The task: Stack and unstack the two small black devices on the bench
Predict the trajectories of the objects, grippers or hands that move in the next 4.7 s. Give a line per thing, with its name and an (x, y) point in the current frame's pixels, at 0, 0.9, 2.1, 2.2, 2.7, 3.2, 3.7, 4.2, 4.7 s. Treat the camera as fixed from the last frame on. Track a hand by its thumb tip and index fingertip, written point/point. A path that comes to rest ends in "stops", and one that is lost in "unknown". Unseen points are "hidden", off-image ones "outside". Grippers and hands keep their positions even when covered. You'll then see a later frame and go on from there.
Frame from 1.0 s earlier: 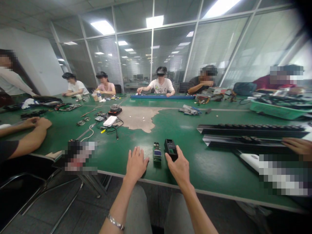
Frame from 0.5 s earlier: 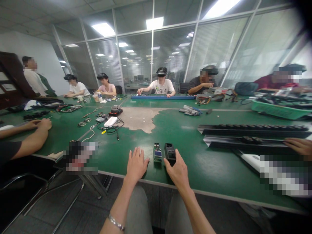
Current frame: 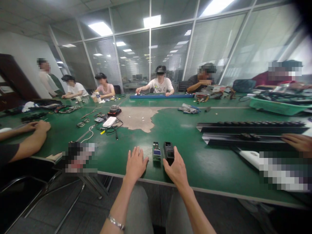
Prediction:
black handheld device casing: (169, 151) (166, 148) (156, 151) stops
right hand: (166, 158)/(175, 147) (164, 153)/(172, 144) (159, 152)/(165, 143) (163, 151)/(166, 144) (154, 156)/(165, 145) (152, 158)/(166, 145) stops

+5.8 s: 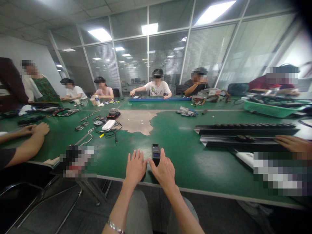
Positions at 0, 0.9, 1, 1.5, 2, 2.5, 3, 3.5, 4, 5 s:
black handheld device casing: (156, 153) (167, 148) (168, 151) (168, 155) (168, 156) (168, 156) (169, 156) (156, 150) (155, 151) (157, 154)
right hand: (151, 158)/(163, 149) (164, 151)/(174, 145) (165, 154)/(174, 149) (164, 160)/(176, 151) (167, 163)/(176, 152) (167, 162)/(174, 151) (167, 159)/(175, 150) (154, 156)/(162, 146) (152, 156)/(159, 147) (154, 158)/(164, 149)

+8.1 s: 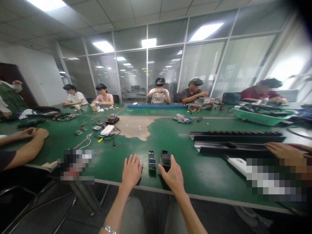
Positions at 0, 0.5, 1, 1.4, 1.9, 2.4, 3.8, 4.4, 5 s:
black handheld device casing: (166, 160) (165, 160) (165, 159) (164, 159) (157, 154) (151, 152) (150, 159) (150, 158) (160, 151)
right hand: (161, 164)/(172, 155) (160, 165)/(171, 155) (161, 165)/(171, 155) (161, 164)/(170, 156) (153, 158)/(163, 151) (147, 157)/(156, 149) (146, 163)/(155, 156) (146, 162)/(152, 157) (156, 156)/(163, 149)

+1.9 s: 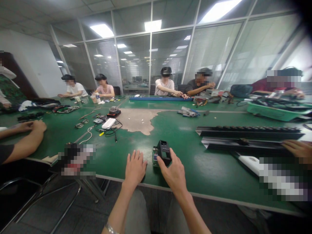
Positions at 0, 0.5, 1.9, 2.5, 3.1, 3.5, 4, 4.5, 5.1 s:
black handheld device casing: (164, 151) (156, 150) (156, 156) (156, 156) (168, 149) (174, 158) (173, 158) (173, 159) (159, 152)
right hand: (160, 157)/(171, 148) (152, 155)/(163, 146) (151, 161)/(161, 153) (152, 160)/(158, 154) (163, 154)/(170, 147) (170, 162)/(177, 155) (167, 163)/(183, 155) (169, 164)/(178, 156) (156, 155)/(164, 148)

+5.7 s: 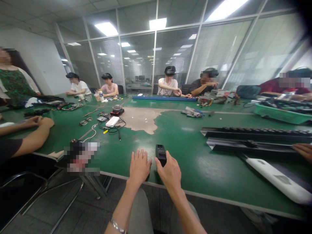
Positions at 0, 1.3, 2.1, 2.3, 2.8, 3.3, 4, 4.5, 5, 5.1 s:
black handheld device casing: (161, 155) (161, 155) (162, 156) (161, 155) (175, 150) (179, 158) (179, 158) (180, 158) (177, 152) (171, 151)
left hand: (150, 160)/(148, 152) (153, 161)/(148, 151) (153, 161)/(148, 152) (153, 161)/(148, 152) (153, 162)/(148, 152) (154, 162)/(148, 152) (159, 165)/(148, 152) stops
right hand: (158, 158)/(167, 151) (157, 161)/(165, 152) (157, 161)/(165, 153) (157, 161)/(164, 153) (171, 156)/(177, 149) (175, 163)/(185, 156) (174, 165)/(187, 155) (176, 165)/(188, 155) (174, 157)/(183, 152) (168, 156)/(177, 149)

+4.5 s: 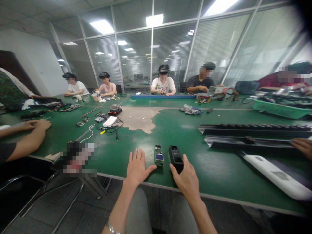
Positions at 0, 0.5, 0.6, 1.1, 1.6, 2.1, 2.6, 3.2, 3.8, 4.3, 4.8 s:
black handheld device casing: (176, 157) (173, 151) (166, 150) (158, 151) (157, 156) (158, 155) (158, 155) (158, 151) (174, 154) (174, 158) (176, 159)
right hand: (172, 164)/(185, 154) (170, 157)/(179, 151) (163, 155)/(173, 148) (155, 156)/(164, 148) (154, 162)/(165, 152) (152, 161)/(166, 151) (153, 161)/(165, 152) (155, 156)/(160, 150) (172, 158)/(178, 152) (172, 163)/(183, 155) (172, 165)/(186, 156)

